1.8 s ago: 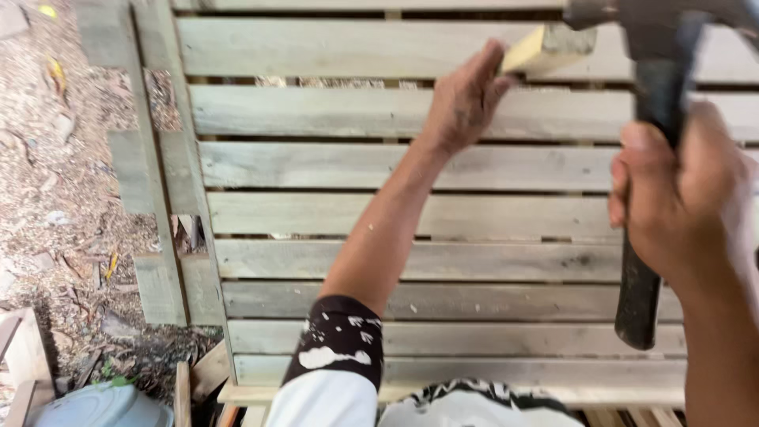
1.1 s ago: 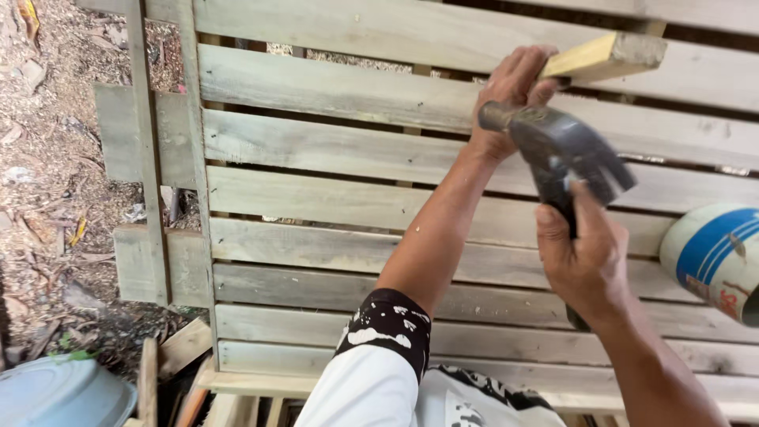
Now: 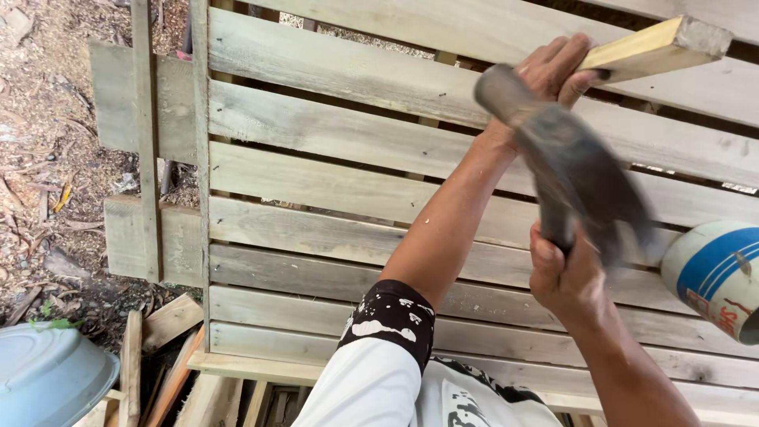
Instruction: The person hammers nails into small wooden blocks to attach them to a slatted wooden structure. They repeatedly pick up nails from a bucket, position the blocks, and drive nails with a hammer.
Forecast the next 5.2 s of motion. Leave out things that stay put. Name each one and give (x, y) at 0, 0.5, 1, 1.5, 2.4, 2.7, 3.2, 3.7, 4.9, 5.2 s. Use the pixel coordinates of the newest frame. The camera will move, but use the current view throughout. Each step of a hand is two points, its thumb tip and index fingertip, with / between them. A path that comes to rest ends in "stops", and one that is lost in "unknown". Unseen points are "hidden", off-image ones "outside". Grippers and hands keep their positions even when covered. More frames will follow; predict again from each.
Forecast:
black claw hammer: (557, 184) (510, 157) (501, 138) (582, 156) (547, 373) (573, 372) (583, 370) (573, 367) (693, 317) (714, 298)
tapered wooden block: (652, 50) (657, 62) (643, 51) (658, 38) (620, 92) stops
left hand: (597, 75)/(588, 53) (593, 83)/(586, 57) (593, 71)/(582, 49) (598, 81)/(584, 50) (690, 302)/(720, 293) outside (685, 269)/(681, 265) outside (660, 143)/(664, 138) (665, 147)/(669, 144)
right hand: (535, 228)/(545, 210) (525, 201)/(538, 194) (526, 191)/(538, 187) (572, 227)/(578, 227) (546, 384)/(559, 380) (570, 380)/(580, 372) (575, 373)/(583, 361) (572, 371)/(578, 363) (666, 327)/(666, 327) (700, 304)/(683, 302)

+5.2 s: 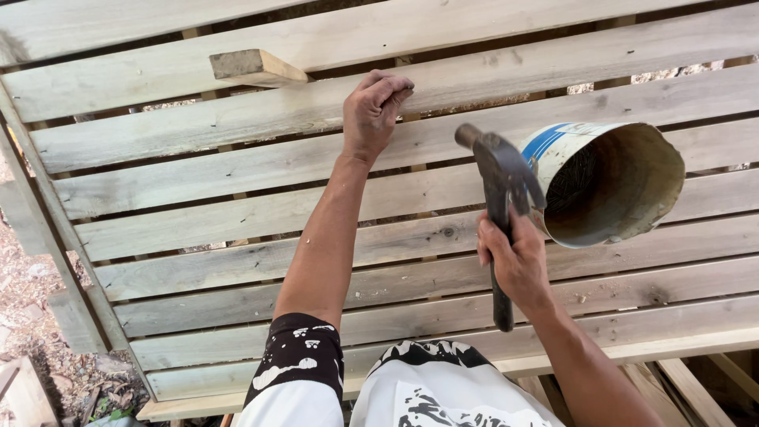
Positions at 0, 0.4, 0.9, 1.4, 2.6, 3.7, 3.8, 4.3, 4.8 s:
black claw hammer: (499, 211) (459, 148) (454, 140) (471, 143) (439, 135) (471, 149) (441, 134) (467, 301) (442, 322)
left hand: (409, 89)/(411, 85) (409, 94)/(412, 84) (410, 93)/(411, 86) (403, 98)/(409, 90) (366, 100)/(356, 67) (364, 109)/(359, 79) (360, 101)/(357, 72) (361, 98)/(361, 78) (262, 110)/(229, 87)
right hand: (485, 221)/(478, 225) (448, 161)/(459, 160) (442, 148)/(460, 149) (458, 164)/(471, 164) (432, 145)/(449, 140) (445, 173)/(460, 169) (435, 165)/(452, 164) (468, 308)/(480, 298) (431, 333)/(452, 330)

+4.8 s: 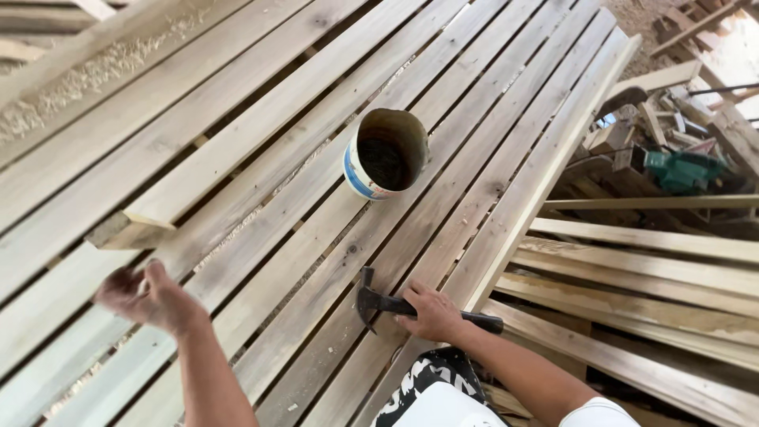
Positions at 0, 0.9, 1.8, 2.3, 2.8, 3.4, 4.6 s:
tapered wooden block: (130, 232) (132, 221) (208, 193) (205, 210) (196, 206) (163, 219) (163, 219)
left hand: (156, 262)/(119, 264) (158, 210)/(143, 203) (198, 200)/(177, 198) (189, 212)/(163, 210) (176, 216)/(136, 214) (386, 140)/(386, 133) (413, 184)/(415, 162)
right hand: (401, 321)/(412, 306) (401, 317)/(406, 301) (413, 307)/(413, 304) unknown

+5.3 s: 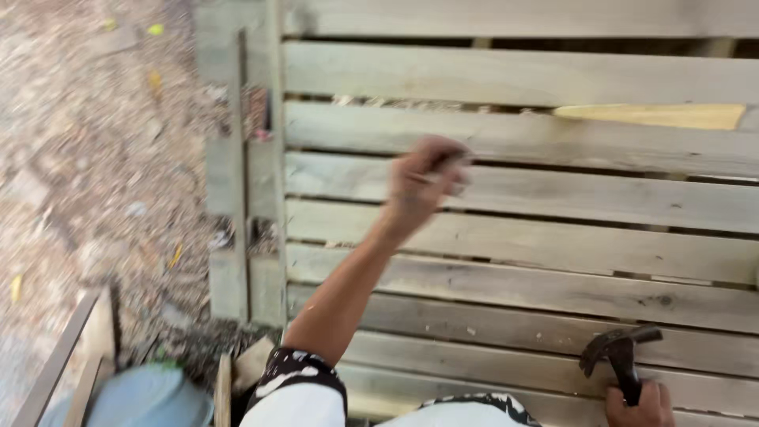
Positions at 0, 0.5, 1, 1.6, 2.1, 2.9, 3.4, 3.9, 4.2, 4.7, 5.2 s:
black claw hammer: (625, 374) hidden hidden (603, 370) (546, 157) (539, 133) (535, 135) (520, 129) (585, 142) (507, 125) (553, 307)
small metal nail: hidden (426, 129) (446, 138) (481, 79) (482, 75) (483, 80) stops
left hand: (457, 166)/(459, 151) (419, 122)/(422, 112) (432, 134)/(443, 122) (479, 73)/(484, 65) (478, 75)/(486, 68) (475, 81)/(483, 75) (467, 80)/(479, 74) (442, 66)/(453, 52) (445, 65)/(452, 53) (448, 63)/(456, 49) (441, 62)/(454, 49)

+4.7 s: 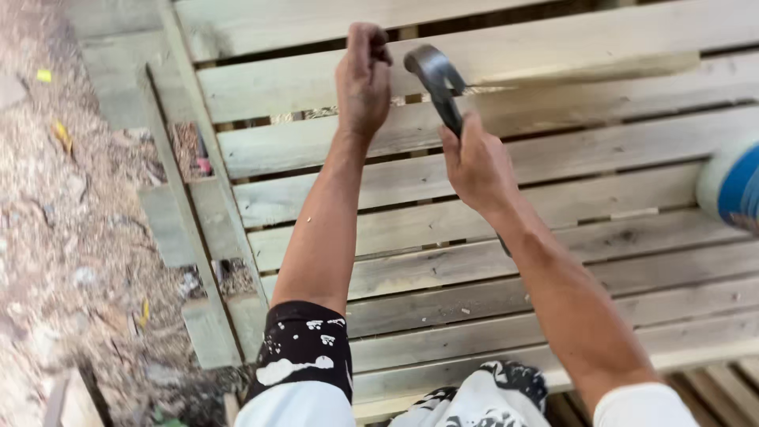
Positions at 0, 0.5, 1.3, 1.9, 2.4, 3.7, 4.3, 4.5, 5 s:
black claw hammer: (449, 113) (540, 267) (596, 297) (592, 284) (575, 294) (624, 303) (614, 297) (611, 295) (603, 291)
tapered wooden block: (593, 74) (593, 74) outside (621, 105) (599, 102) (596, 125) stops
left hand: (373, 64)/(377, 48) (366, 64)/(375, 48) (531, 75)/(541, 24) (545, 148)/(533, 123) (552, 150)/(546, 116) outside (754, 194)/(747, 194) outside outside/(746, 187)
right hand: (444, 135)/(457, 136) (531, 274)/(548, 271) (600, 314)/(615, 298) (606, 299)/(623, 286) (583, 299)/(600, 289) (613, 308)/(608, 284) (588, 301)/(589, 301) (571, 299)/(570, 296) (611, 305)/(631, 295)

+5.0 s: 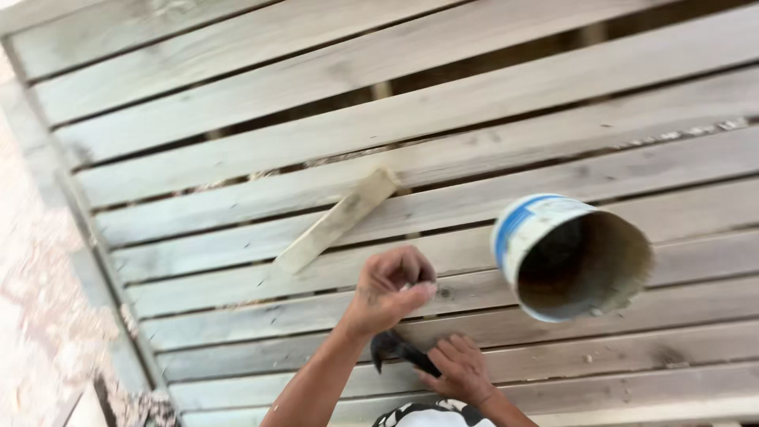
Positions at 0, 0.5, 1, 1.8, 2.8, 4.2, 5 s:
black claw hammer: (413, 355) (429, 363) (448, 249) (419, 181) (414, 169) (460, 307) (448, 310)
tapered wooden block: (338, 221) (338, 221) (338, 221) (338, 221) (338, 221) (338, 221) (249, 187)
small metal nail: (415, 285) (345, 135) (377, 118) (376, 118) (375, 121) (376, 128) (376, 128)
left hand: (430, 283)/(411, 281) (354, 137)/(352, 131) (381, 121)/(383, 114) (381, 122)/(384, 115) (378, 125)/(381, 119) (361, 183)/(344, 157) (277, 179)/(246, 173)
right hand: (420, 370)/(436, 362) (432, 381)/(441, 364) (440, 266)/(440, 267) (403, 198)/(409, 192) (398, 186)/(414, 167) (448, 319)/(450, 306) (438, 324)/(436, 319)

